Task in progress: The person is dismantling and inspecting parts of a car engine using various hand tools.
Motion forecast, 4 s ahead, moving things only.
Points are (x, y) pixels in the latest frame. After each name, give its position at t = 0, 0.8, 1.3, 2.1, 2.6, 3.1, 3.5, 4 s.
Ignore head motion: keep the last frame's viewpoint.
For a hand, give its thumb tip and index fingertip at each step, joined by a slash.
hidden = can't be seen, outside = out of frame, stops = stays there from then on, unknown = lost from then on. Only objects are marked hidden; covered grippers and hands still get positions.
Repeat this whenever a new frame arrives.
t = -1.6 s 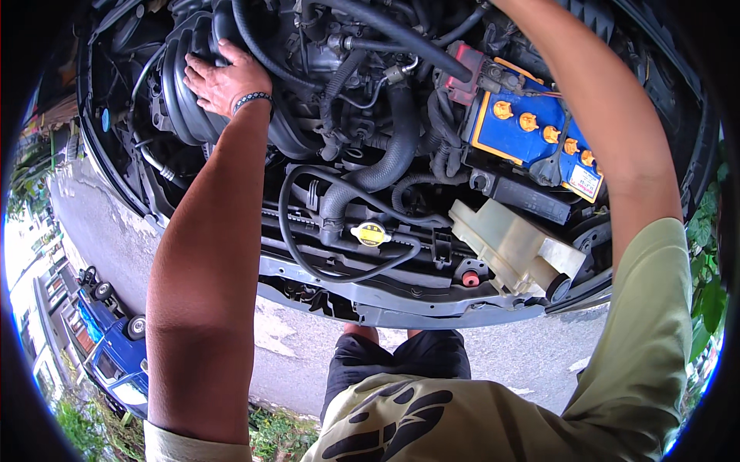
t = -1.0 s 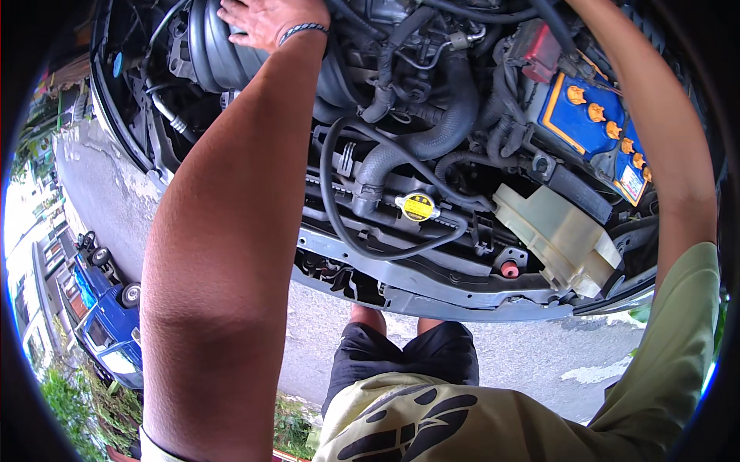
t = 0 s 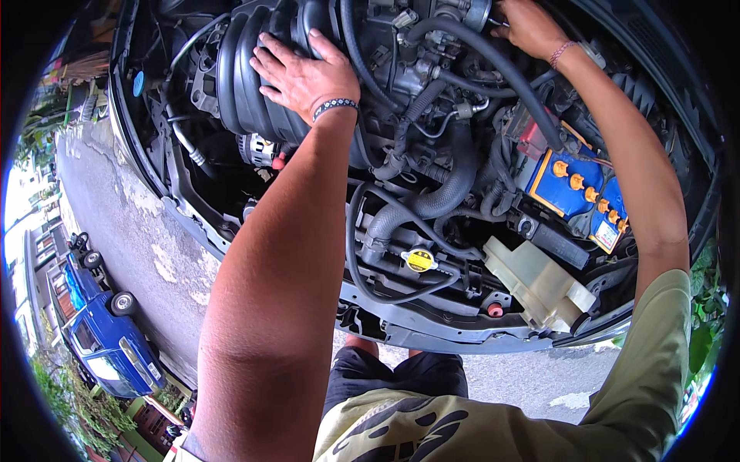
chrome socket driver tool: (497, 22) (494, 23) (484, 32) (519, 63) (507, 61) (510, 66) (531, 76) (587, 17)
right hand: (498, 28)/(506, 20) (494, 21)/(491, 2) (487, 34)/(485, 26) (481, 20)/(489, 32) (476, 17)/(486, 25) (481, 23)/(489, 32) (504, 26)/(506, 39) (587, 22)/(594, 19)

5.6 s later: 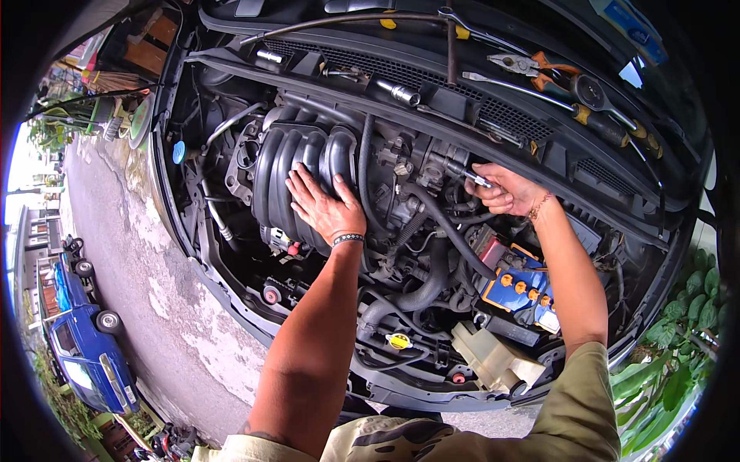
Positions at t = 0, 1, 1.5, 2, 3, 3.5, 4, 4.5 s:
chrome socket driver tool: (472, 176) (466, 164) (479, 169) (499, 157) (483, 168) (479, 168) (469, 171) (475, 166)
right hand: (474, 166)/(473, 189) (480, 162)/(473, 161) (497, 164)/(490, 169) (518, 150)/(515, 175) (505, 164)/(496, 165) (499, 170)/(494, 169) (483, 175)/(479, 179) (473, 172)/(484, 164)

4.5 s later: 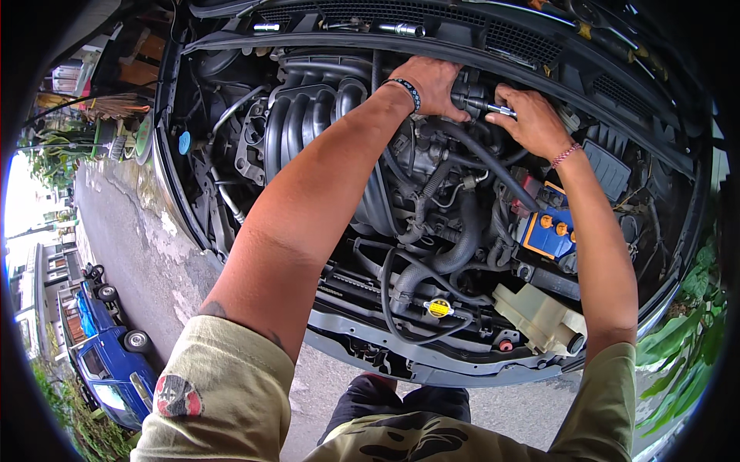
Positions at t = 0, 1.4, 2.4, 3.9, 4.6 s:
chrome socket driver tool: (493, 107) (480, 108) (485, 106) (481, 105) (466, 115)
right hand: (491, 112)/(501, 105) (491, 112)/(492, 118) (494, 111)/(494, 94) (507, 113)/(500, 92) (478, 112)/(475, 93)

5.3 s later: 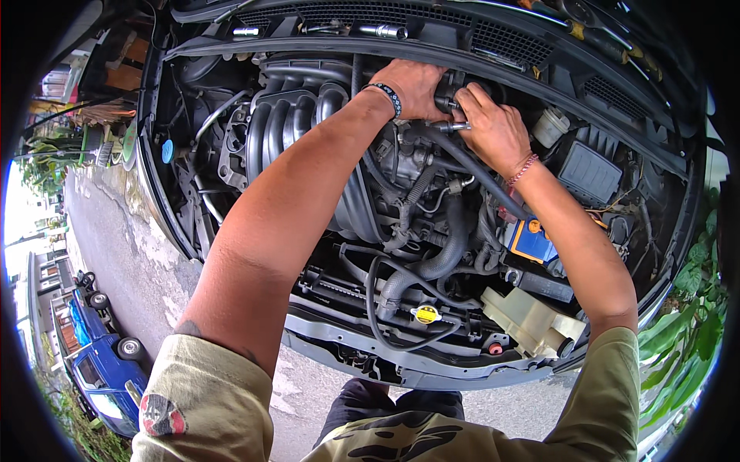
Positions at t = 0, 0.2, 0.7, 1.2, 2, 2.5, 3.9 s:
metal throttle body: (446, 96) (447, 92) (441, 92) (446, 94) (452, 98) (448, 100) (440, 391)
chrome socket driver tool: (454, 126) (459, 118) (445, 118) (458, 122) (477, 130) (535, 67) (591, 405)
long steel bolt: hidden hidden hidden (455, 102) (471, 109) hidden hidden
left hand: (447, 115)/(442, 70) (442, 113)/(442, 70) (438, 110)/(442, 69) (448, 117)/(445, 68) (452, 124)/(444, 71) (448, 122)/(448, 67) (430, 404)/(454, 373)
right hand: (463, 115)/(461, 96) (472, 115)/(465, 94) (464, 117)/(460, 95) (465, 117)/(463, 96) (490, 128)/(487, 101) (544, 72)/(531, 46) (584, 390)/(584, 386)

